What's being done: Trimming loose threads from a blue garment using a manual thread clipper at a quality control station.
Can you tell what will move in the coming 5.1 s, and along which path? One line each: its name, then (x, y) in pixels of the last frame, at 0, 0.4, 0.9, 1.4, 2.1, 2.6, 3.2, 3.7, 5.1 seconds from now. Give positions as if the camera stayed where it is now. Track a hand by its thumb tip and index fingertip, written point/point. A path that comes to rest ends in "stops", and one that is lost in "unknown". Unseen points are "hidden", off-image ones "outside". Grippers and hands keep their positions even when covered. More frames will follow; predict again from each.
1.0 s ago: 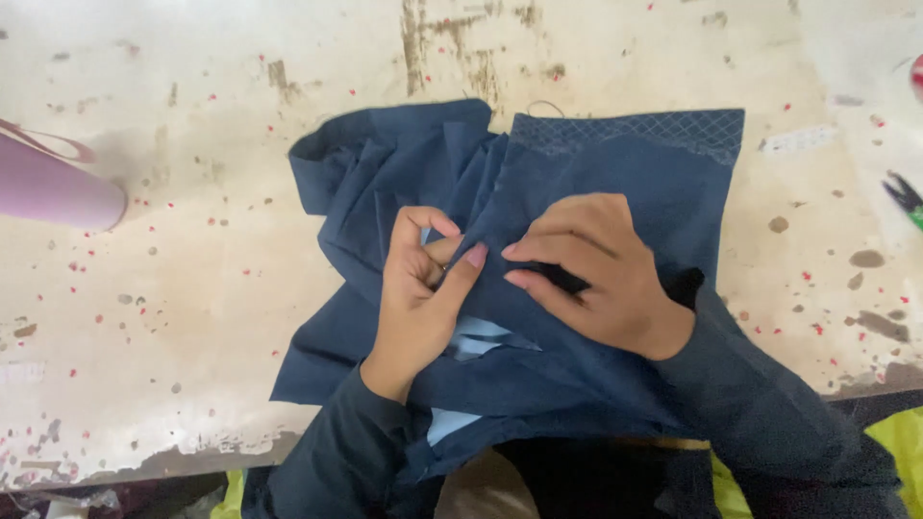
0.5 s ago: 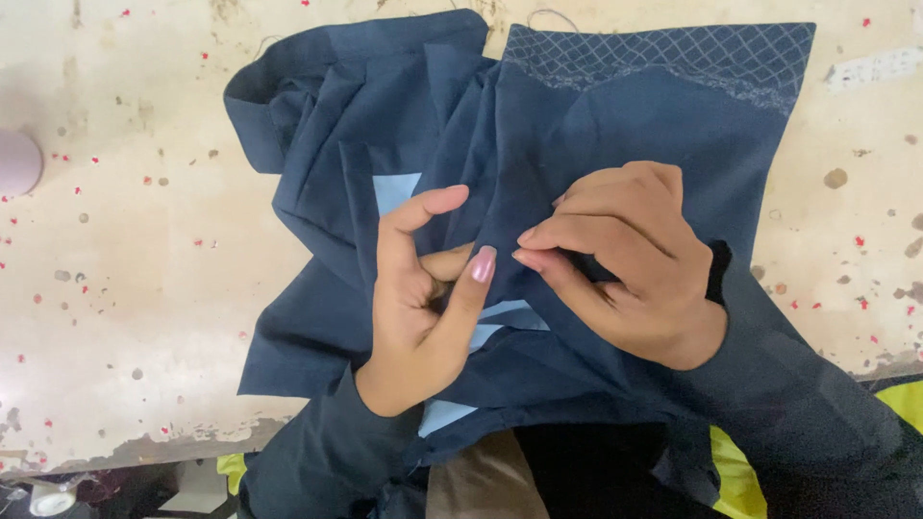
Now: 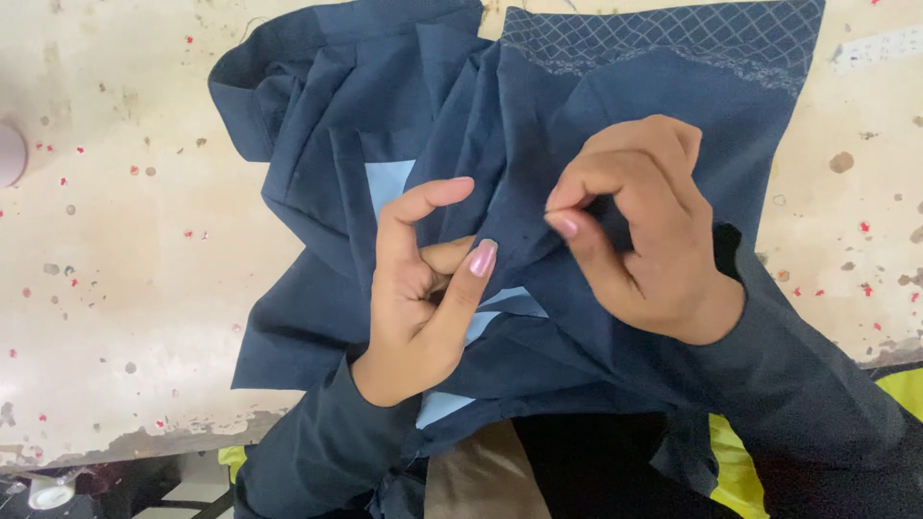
left hand: (484, 252)/(470, 192) (484, 249)/(466, 188) (484, 249)/(462, 169) (469, 239)/(461, 164) (468, 240)/(471, 166) (492, 254)/(469, 161) (492, 253)/(471, 162) (499, 255)/(481, 167) (499, 266)/(479, 174)
right hand: (566, 205)/(561, 205) (548, 216)/(555, 222) (526, 246)/(535, 241) (534, 220)/(506, 253) (516, 238)/(521, 255) (533, 241)/(523, 233) (515, 253)/(525, 237) (580, 240)/(569, 213) (533, 251)/(531, 248)

